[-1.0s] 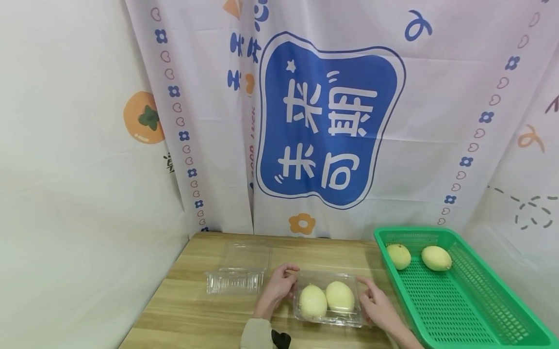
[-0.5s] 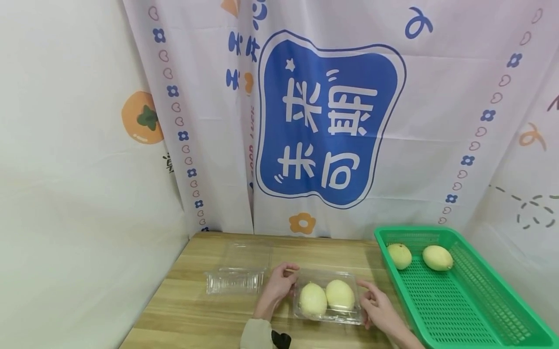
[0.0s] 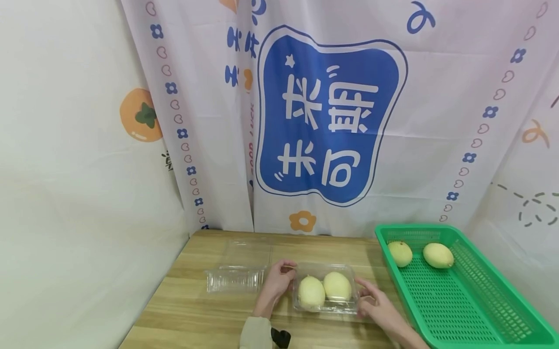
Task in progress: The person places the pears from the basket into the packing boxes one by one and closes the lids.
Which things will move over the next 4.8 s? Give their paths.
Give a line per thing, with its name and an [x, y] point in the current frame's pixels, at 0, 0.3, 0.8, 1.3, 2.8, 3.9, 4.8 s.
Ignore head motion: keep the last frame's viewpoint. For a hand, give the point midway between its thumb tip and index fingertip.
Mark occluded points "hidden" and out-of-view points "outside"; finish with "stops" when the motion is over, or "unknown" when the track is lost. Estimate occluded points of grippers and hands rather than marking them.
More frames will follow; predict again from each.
clear plastic box with two pears: [325, 289] [325, 289] [324, 289] [324, 288] [323, 287] [324, 285] [325, 273]
left hand: [288, 269] [288, 268] [288, 269] [288, 278] [289, 286] [290, 285] [293, 271]
right hand: [348, 290] [349, 292] [348, 291] [348, 291] [347, 292] [347, 291] [347, 279]

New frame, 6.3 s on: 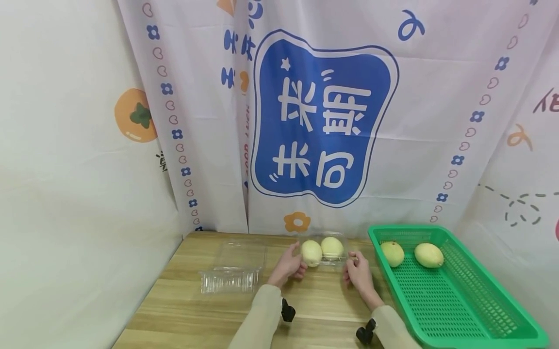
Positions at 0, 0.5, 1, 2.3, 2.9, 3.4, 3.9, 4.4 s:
left hand: [292, 249] [292, 244] [293, 245] [279, 236] [249, 238] [224, 240] [207, 243] [195, 251]
right hand: [341, 258] [340, 254] [340, 251] [313, 267] [292, 271] [278, 271] [263, 270] [255, 265]

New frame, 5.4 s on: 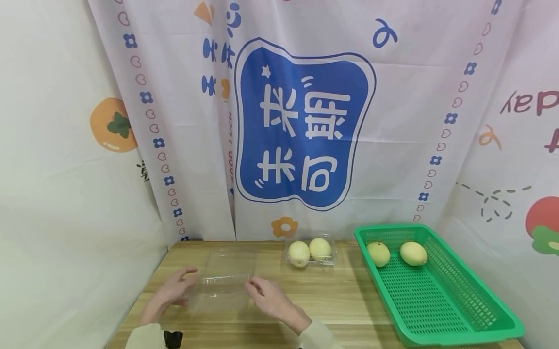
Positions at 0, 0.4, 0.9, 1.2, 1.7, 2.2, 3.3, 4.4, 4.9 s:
clear plastic clamshell box: [223, 280] [225, 283] [230, 286] [236, 290] [243, 295] [253, 298] [267, 309] [292, 310] [303, 308]
left hand: [192, 272] [196, 275] [204, 276] [211, 281] [221, 285] [231, 289] [243, 303] [268, 304] [280, 303]
right hand: [239, 288] [240, 294] [246, 300] [254, 303] [259, 308] [271, 307] [287, 315] [312, 316] [321, 312]

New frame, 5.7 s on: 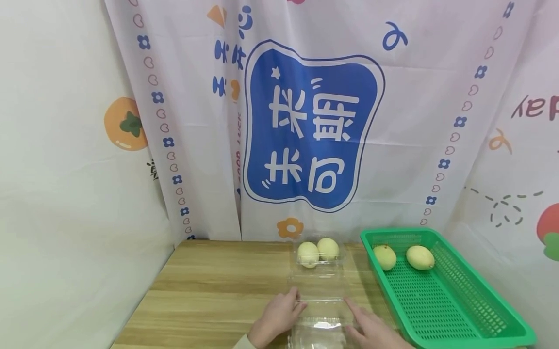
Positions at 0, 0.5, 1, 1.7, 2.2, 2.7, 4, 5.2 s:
right hand: [337, 312] [339, 309] [341, 283] [350, 257] [359, 248] [370, 240] [387, 236] [402, 243]

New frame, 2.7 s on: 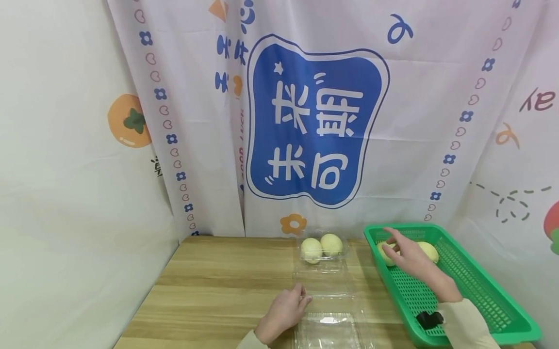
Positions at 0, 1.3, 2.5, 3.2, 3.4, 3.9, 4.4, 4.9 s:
right hand: [374, 236] [391, 232] [406, 239] [407, 245] [408, 245] [401, 248] [403, 246] [397, 240]

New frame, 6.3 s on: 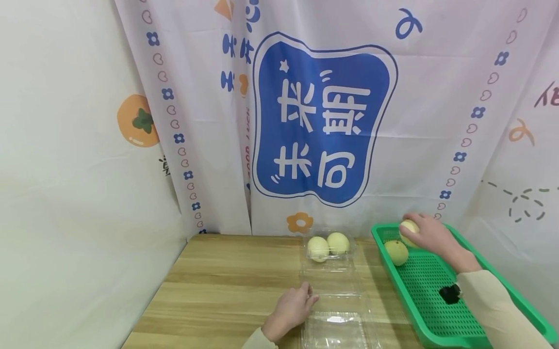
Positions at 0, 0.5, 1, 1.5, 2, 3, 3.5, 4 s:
pale yellow pear: [411, 234] [403, 235] [397, 243] [381, 262] [362, 283] [350, 307] [345, 315] [343, 325]
right hand: [392, 223] [383, 224] [377, 233] [361, 253] [341, 275] [329, 298] [323, 309] [322, 318]

